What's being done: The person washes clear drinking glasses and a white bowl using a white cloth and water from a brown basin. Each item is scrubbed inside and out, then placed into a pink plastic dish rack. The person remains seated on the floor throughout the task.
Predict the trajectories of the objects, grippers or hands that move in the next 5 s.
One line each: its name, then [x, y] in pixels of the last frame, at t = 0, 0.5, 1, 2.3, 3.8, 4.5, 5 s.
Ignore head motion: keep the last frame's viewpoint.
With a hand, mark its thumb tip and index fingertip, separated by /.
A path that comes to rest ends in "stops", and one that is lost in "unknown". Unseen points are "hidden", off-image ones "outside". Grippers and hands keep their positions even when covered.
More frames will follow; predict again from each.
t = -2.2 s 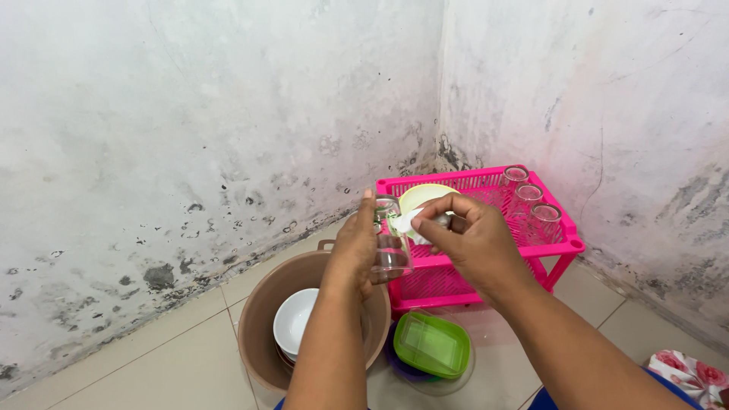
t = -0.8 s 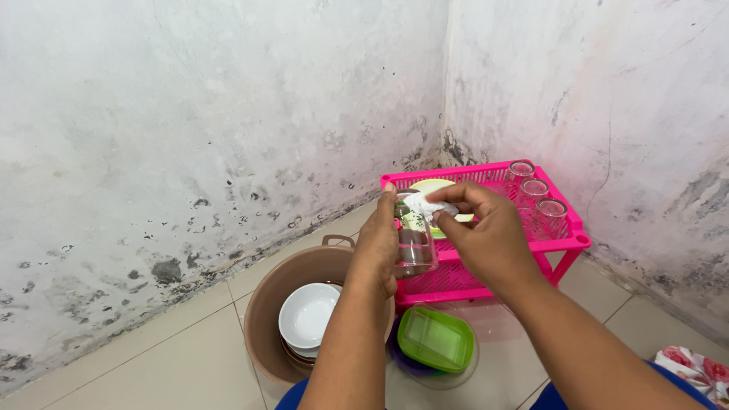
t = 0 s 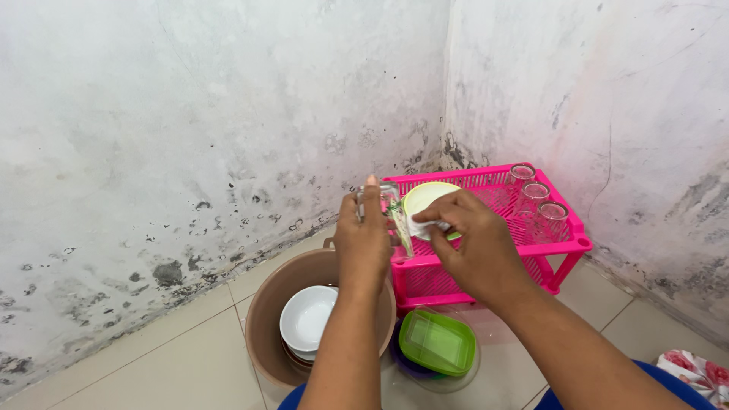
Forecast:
clear drinking glass with flower print: [386, 221] [394, 224] [383, 215] [388, 220] [396, 209] [447, 224] [504, 211]
small crumpled white cloth: [423, 227] [409, 218] [400, 242] [423, 227] [397, 222] [489, 242] hidden
left hand: [372, 179]/[382, 196] [372, 184]/[391, 201] [358, 180]/[381, 194] [368, 181]/[388, 199] [371, 181]/[397, 189] [455, 260]/[432, 183] [385, 192]/[368, 190]
right hand: [433, 231]/[423, 217] [418, 235]/[405, 218] [414, 260]/[392, 245] [424, 235]/[415, 218] [406, 252]/[387, 210] [451, 212]/[454, 213] [500, 211]/[516, 187]

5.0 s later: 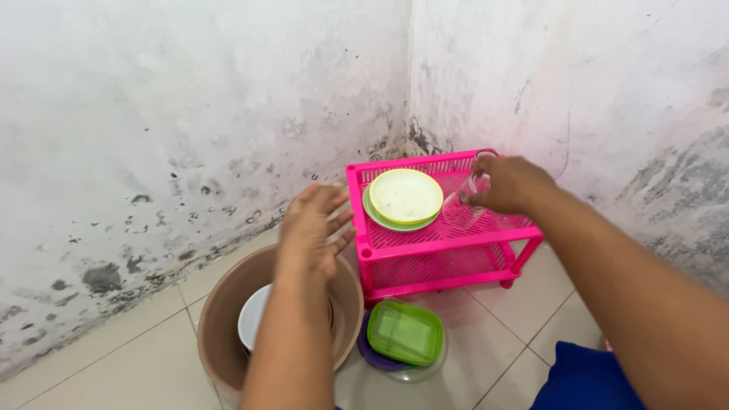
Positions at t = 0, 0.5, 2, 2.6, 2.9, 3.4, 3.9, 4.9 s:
clear drinking glass with flower print: [465, 202] [483, 196] [486, 210] stops
small crumpled white cloth: hidden hidden [389, 211] [349, 253] [333, 270] [328, 337] [318, 348] [429, 243]
white bowl: [269, 318] [269, 318] [269, 318] [269, 318] [269, 318] [269, 318] [273, 318] [347, 192]
left hand: [339, 188]/[321, 185] [257, 196]/[260, 200] [200, 223]/[208, 227] [190, 230]/[201, 233] [190, 230]/[200, 234] [162, 245]/[163, 252] [155, 250]/[154, 257] [293, 177]/[293, 176]
right hand: [462, 202]/[476, 177] [476, 215]/[481, 185] [379, 216]/[379, 210] [336, 262]/[335, 256] [329, 282]/[327, 279] [310, 322]/[318, 314] [309, 327]/[308, 326] [411, 205]/[405, 210]

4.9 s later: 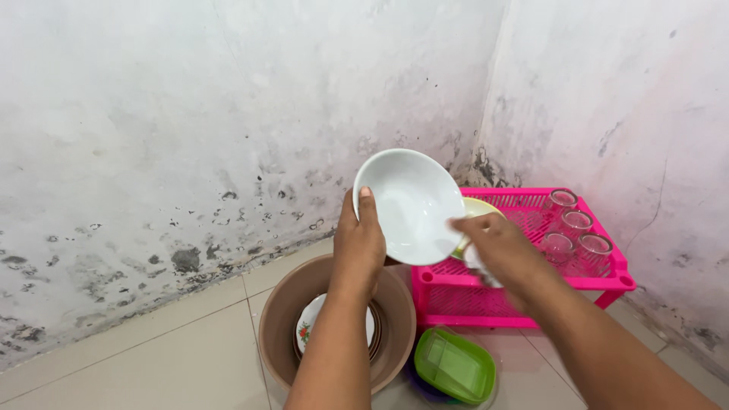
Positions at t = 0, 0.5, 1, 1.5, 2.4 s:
small crumpled white cloth: [477, 262] [504, 204] [456, 259] [476, 189] [487, 173]
white bowl: [409, 206] [488, 223] [483, 211] [483, 232] [490, 236]
left hand: [360, 187]/[357, 186] [432, 188]/[431, 180] [418, 184]/[424, 176] [441, 192]/[448, 181] [428, 189]/[440, 192]
right hand: [463, 223]/[456, 228] [506, 210]/[515, 189] [470, 268]/[451, 256] [487, 213]/[461, 194] [483, 193]/[483, 162]

